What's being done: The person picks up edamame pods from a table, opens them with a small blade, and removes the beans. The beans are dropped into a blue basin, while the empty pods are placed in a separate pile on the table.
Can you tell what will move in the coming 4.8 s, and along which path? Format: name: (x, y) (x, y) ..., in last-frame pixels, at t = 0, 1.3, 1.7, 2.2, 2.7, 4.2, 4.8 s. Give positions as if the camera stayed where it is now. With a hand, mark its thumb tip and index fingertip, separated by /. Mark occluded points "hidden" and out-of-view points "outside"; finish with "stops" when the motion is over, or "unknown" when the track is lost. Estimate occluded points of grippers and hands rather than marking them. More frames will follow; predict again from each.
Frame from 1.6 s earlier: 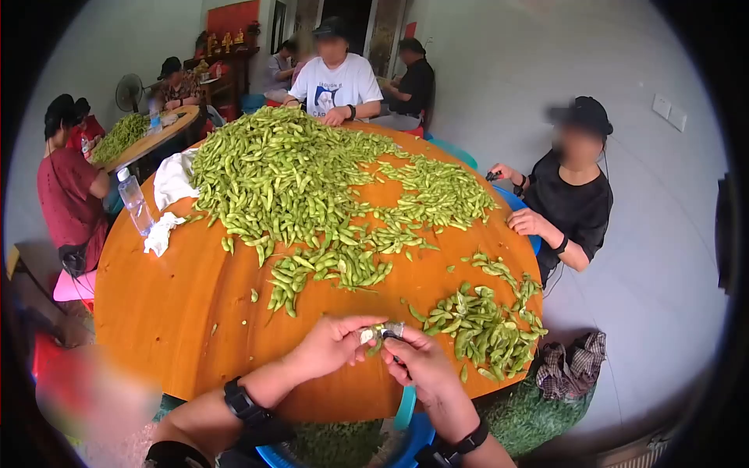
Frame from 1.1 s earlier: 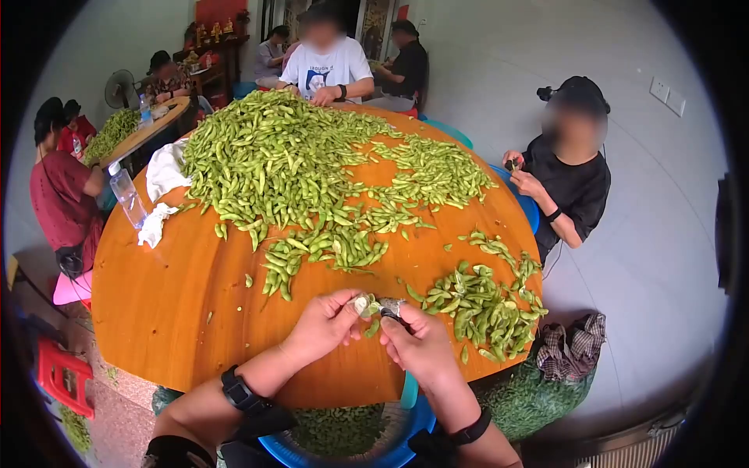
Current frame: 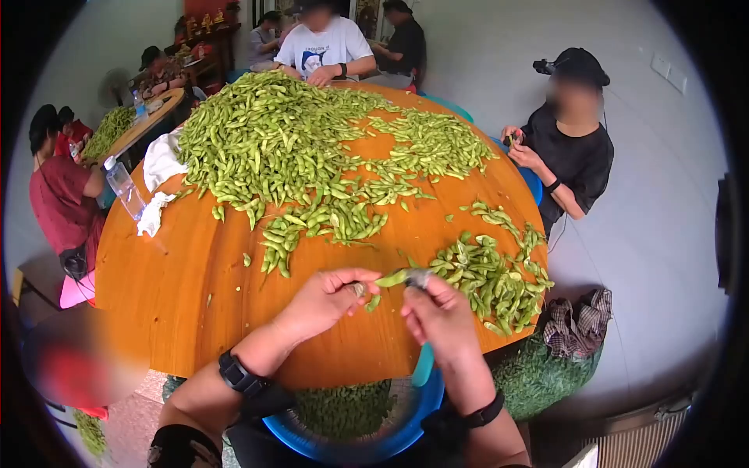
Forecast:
small blade with teal handle: (423, 333) (423, 374) (420, 371) (426, 364) (463, 348) (458, 336) (416, 337)
green edamame pod: hidden (395, 322) (393, 322) (392, 317) (442, 296) hidden hidden
green edamame pod: hidden hidden hidden hidden hidden (336, 256) (383, 296)
left hand: (360, 289)/(379, 280) (390, 328)/(401, 314) (381, 323)/(395, 312) (387, 325)/(400, 308) (352, 336)/(365, 314) (320, 260)/(336, 241) (368, 306)/(394, 281)
right hand: (410, 290)/(403, 279) (410, 340)/(399, 338) (406, 335)/(397, 333) (404, 329)/(394, 326) (459, 312)/(454, 296) (445, 322)/(442, 323) (394, 310)/(391, 321)

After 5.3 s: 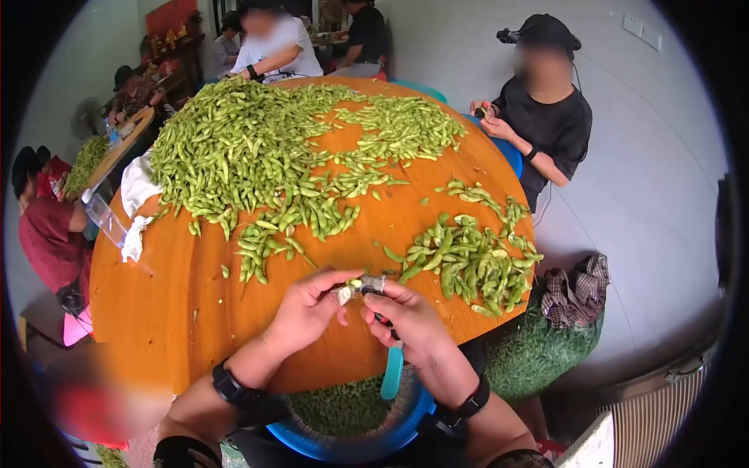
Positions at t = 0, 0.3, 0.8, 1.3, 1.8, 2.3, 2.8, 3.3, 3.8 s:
small blade with teal handle: (393, 339) (394, 334) (386, 329) (381, 332) (397, 347) (462, 321) (404, 311) (406, 335) (391, 342)
green edamame pod: (355, 284) (349, 281) (350, 282) (352, 293) (369, 300) (442, 278) hidden hidden hidden
left hand: (342, 294)/(361, 274) (337, 284)/(353, 270) (339, 286)/(353, 268) (338, 302)/(367, 281) (358, 315)/(366, 304) (353, 384)/(377, 371) (289, 247)/(302, 238) (342, 299)/(357, 275) (340, 306)/(361, 278)
right hand: (369, 296)/(365, 298) (369, 289)/(364, 289) (363, 291)/(356, 289) (349, 305)/(354, 308) (362, 320)/(371, 327) (437, 287)/(443, 276) (406, 321)/(406, 312) (377, 308)/(366, 304) (365, 309)/(359, 313)

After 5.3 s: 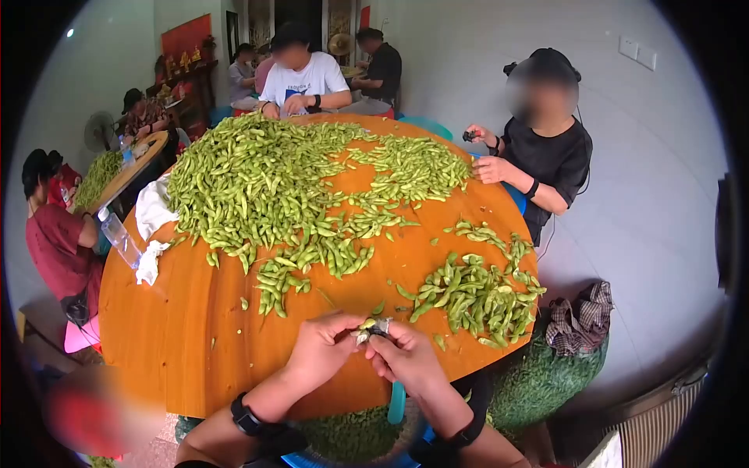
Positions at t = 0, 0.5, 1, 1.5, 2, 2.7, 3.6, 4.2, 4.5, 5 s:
small blade with teal handle: (393, 372) (398, 372) (410, 360) (399, 362) (395, 362) (404, 369) (405, 370) (427, 355) (462, 325) (431, 338)
left hand: (358, 337)/(366, 322) (360, 339)/(376, 321) (359, 329)/(363, 321) (357, 335)/(369, 312) (354, 337)/(367, 315) (360, 330)/(372, 311) (366, 335)/(371, 335) (367, 423)/(375, 410) (356, 392)/(363, 385) (303, 298)/(314, 288)
right hand: (372, 338)/(367, 342) (380, 338)/(371, 337) (392, 334)/(388, 331) (374, 341)/(370, 344) (373, 344)/(365, 335) (379, 336)/(372, 338) (381, 336)/(375, 336) (429, 363)/(430, 357) (467, 336)/(465, 333) (426, 343)/(424, 336)

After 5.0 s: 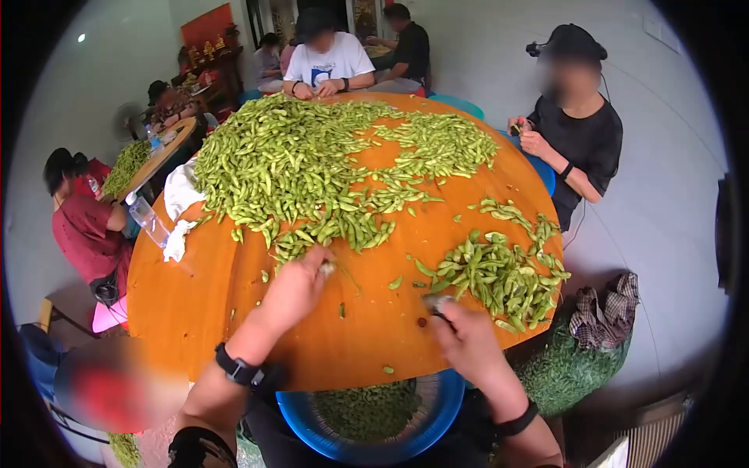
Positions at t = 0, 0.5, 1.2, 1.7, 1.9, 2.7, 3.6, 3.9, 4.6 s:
small blade with teal handle: (442, 316) (420, 341) (406, 331) (406, 353) (406, 334) (386, 342) (453, 308) (416, 354) (421, 358)
green edamame pod: (328, 267) (384, 298) (381, 303) (380, 299) (378, 309) (377, 337) hidden hidden hidden
green edamame pod: hidden hidden hidden hidden hidden hidden hidden (359, 311) (384, 318)
left hand: (319, 271)/(330, 261) (365, 311)/(389, 290) (365, 319)/(381, 287) (370, 312)/(382, 296) (374, 316)/(385, 297) (368, 343)/(375, 323) (291, 292)/(300, 280) (346, 324)/(356, 309) (377, 335)/(386, 309)
right hand: (437, 321)/(436, 314) (393, 318)/(388, 322) (387, 313)/(380, 309) (386, 311)/(379, 313) (385, 321)/(380, 314) (383, 355)/(382, 344) (450, 313)/(452, 309) (388, 330)/(385, 339) (394, 334)/(386, 330)

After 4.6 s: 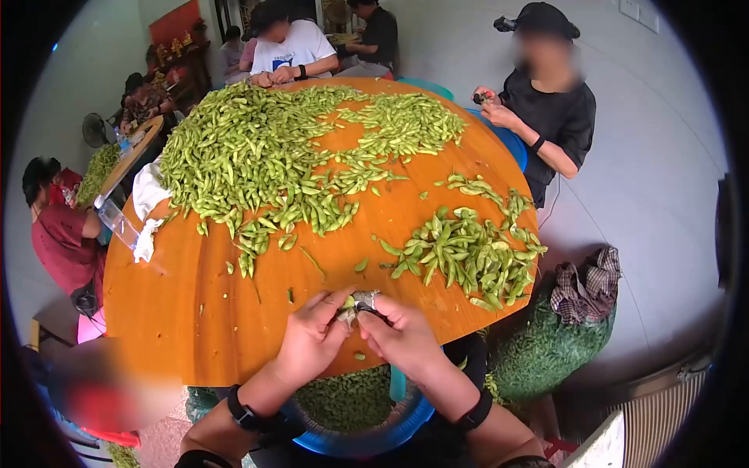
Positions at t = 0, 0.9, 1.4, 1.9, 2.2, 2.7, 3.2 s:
small blade with teal handle: (391, 342) (383, 338) (379, 325) (381, 339) (385, 352) (389, 352) (404, 392)
green edamame pod: (349, 302) (335, 292) (347, 287) (347, 306) (351, 322) (358, 340) (376, 358)
left hand: (344, 320)/(350, 292) (316, 284)/(329, 275) (329, 300)/(333, 281) (339, 320)/(343, 311) (341, 347)/(345, 329) (352, 357)/(359, 343) (361, 390)/(371, 360)
right hand: (360, 318)/(352, 314) (356, 303)/(347, 297) (354, 301)/(353, 294) (354, 320)/(356, 323) (355, 336)/(355, 337) (366, 359)/(379, 354) (377, 379)/(375, 374)

